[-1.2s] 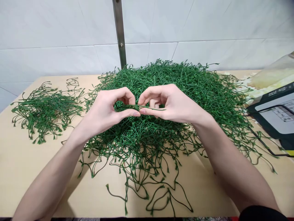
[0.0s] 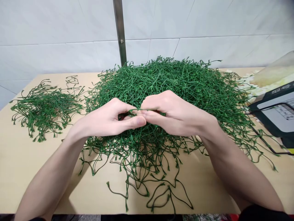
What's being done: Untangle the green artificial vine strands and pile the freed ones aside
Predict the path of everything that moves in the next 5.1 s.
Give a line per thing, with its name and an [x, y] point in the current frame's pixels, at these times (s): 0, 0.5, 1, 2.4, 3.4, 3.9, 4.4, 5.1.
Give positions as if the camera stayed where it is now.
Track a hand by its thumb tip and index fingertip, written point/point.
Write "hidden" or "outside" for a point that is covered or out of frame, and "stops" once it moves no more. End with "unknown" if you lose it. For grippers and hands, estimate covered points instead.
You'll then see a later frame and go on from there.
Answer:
green artificial vine sprig: [138, 111] [138, 114] [141, 112] [142, 95] [139, 102] [136, 102] [136, 104] [138, 101]
left hand: [147, 122]/[129, 126] [147, 143]/[139, 129] [158, 142]/[121, 132] [144, 94]/[140, 98] [141, 105]/[136, 100] [135, 108]/[131, 101] [134, 105]/[131, 100] [139, 104]/[133, 96]
right hand: [137, 116]/[157, 125] [134, 151]/[157, 125] [139, 145]/[165, 125] [144, 114]/[145, 116] [144, 117]/[146, 116] [144, 110]/[147, 113] [144, 114]/[146, 113] [140, 117]/[147, 111]

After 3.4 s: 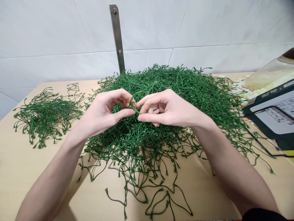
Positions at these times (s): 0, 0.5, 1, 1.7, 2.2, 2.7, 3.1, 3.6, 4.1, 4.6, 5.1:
green artificial vine sprig: [135, 109] [132, 109] [132, 111] [134, 108] [135, 110] [137, 111] [138, 111] [135, 114] [124, 121] [128, 108] [129, 107]
left hand: [137, 112]/[132, 108] [131, 115]/[127, 109] [130, 112]/[127, 107] [134, 111]/[130, 104] [137, 117]/[133, 113] [137, 116]/[132, 117] [144, 120]/[135, 115] [145, 123]/[124, 130] [141, 115]/[106, 123] [131, 96]/[134, 106] [135, 100]/[136, 107]
right hand: [140, 123]/[142, 122] [139, 117]/[142, 119] [139, 120]/[141, 120] [135, 124]/[142, 117] [136, 126]/[138, 115] [140, 120]/[147, 121] [141, 120]/[140, 118] [139, 128]/[150, 132] [129, 135]/[168, 119] [138, 109]/[143, 113] [138, 107]/[136, 108]

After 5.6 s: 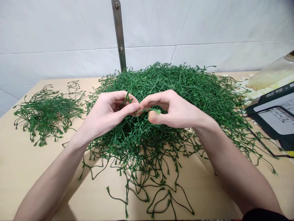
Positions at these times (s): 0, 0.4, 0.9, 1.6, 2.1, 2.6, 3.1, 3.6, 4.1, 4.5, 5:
green artificial vine sprig: [137, 110] [135, 107] [136, 109] [134, 107] [135, 106] [138, 110] [121, 95] [128, 101] [117, 87] [110, 92] [127, 102]
left hand: [142, 105]/[139, 108] [143, 111]/[140, 111] [143, 114]/[139, 113] [142, 111]/[136, 111] [146, 126]/[134, 113] [148, 120]/[134, 107] [130, 89]/[132, 95] [135, 98]/[137, 99] [126, 89]/[127, 88] [113, 74]/[113, 71] [128, 86]/[127, 93]
right hand: [140, 121]/[139, 117] [136, 122]/[137, 118] [140, 125]/[145, 123] [138, 113]/[151, 123] [134, 129]/[167, 111] [135, 124]/[178, 105] [141, 99]/[142, 90] [135, 111]/[136, 113] [149, 105]/[145, 104] [128, 133]/[132, 137] [134, 111]/[131, 111]

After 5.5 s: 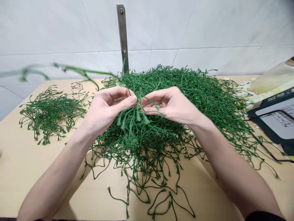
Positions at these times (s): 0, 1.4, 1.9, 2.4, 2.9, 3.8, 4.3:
green artificial vine sprig: [134, 106] [147, 114] [144, 117] [143, 120] [146, 120] [145, 127] [144, 127]
left hand: [138, 100]/[134, 101] [146, 113]/[143, 114] [142, 113]/[136, 118] [140, 115]/[135, 118] [144, 116]/[136, 118] [139, 125]/[135, 125] [142, 122]/[139, 117]
right hand: [142, 115]/[140, 107] [146, 116]/[143, 117] [148, 112]/[139, 118] [146, 120]/[141, 118] [148, 117]/[142, 117] [146, 121]/[144, 126] [142, 127]/[145, 127]

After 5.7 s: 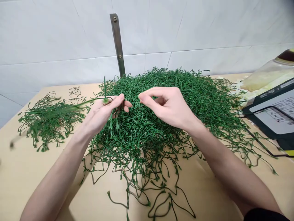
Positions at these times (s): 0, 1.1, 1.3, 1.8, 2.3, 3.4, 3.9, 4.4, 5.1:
green artificial vine sprig: [109, 103] [127, 111] [122, 110] [138, 110] [142, 112] [143, 127] [141, 125] [139, 135] [131, 116]
left hand: [125, 96]/[129, 108] [137, 109]/[130, 106] [135, 107]/[131, 107] [133, 109]/[130, 103] [134, 110]/[133, 108] [135, 120]/[134, 123] [134, 120]/[134, 121] [137, 137]/[130, 137] [131, 112]/[123, 110]
right hand: [137, 97]/[140, 106] [128, 120]/[131, 119] [132, 117]/[134, 121] [133, 111]/[133, 109] [133, 113]/[135, 111] [135, 132]/[140, 125] [139, 119]/[139, 120] [132, 149]/[145, 133] [141, 107]/[146, 98]

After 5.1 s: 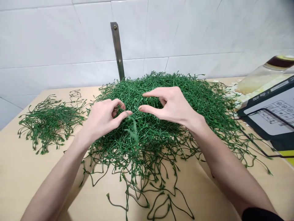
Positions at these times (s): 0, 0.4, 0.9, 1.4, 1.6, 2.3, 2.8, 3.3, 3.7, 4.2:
green artificial vine sprig: [130, 118] [135, 111] [140, 118] [129, 121] [133, 120] [127, 123] [129, 119] [134, 119] [132, 123] [132, 124]
left hand: [131, 115]/[123, 112] [127, 109]/[126, 108] [132, 115]/[130, 110] [128, 113]/[129, 113] [129, 116]/[128, 111] [130, 120]/[127, 119] [127, 112]/[131, 114] [133, 117]/[135, 116] [132, 116]/[132, 118] [131, 123]/[133, 123]
right hand: [140, 110]/[145, 101] [139, 108]/[136, 109] [133, 114]/[130, 115] [134, 113]/[133, 115] [137, 110]/[136, 114] [139, 107]/[137, 112] [135, 113]/[136, 118] [139, 114]/[140, 118] [133, 127]/[139, 119] [137, 122]/[139, 125]

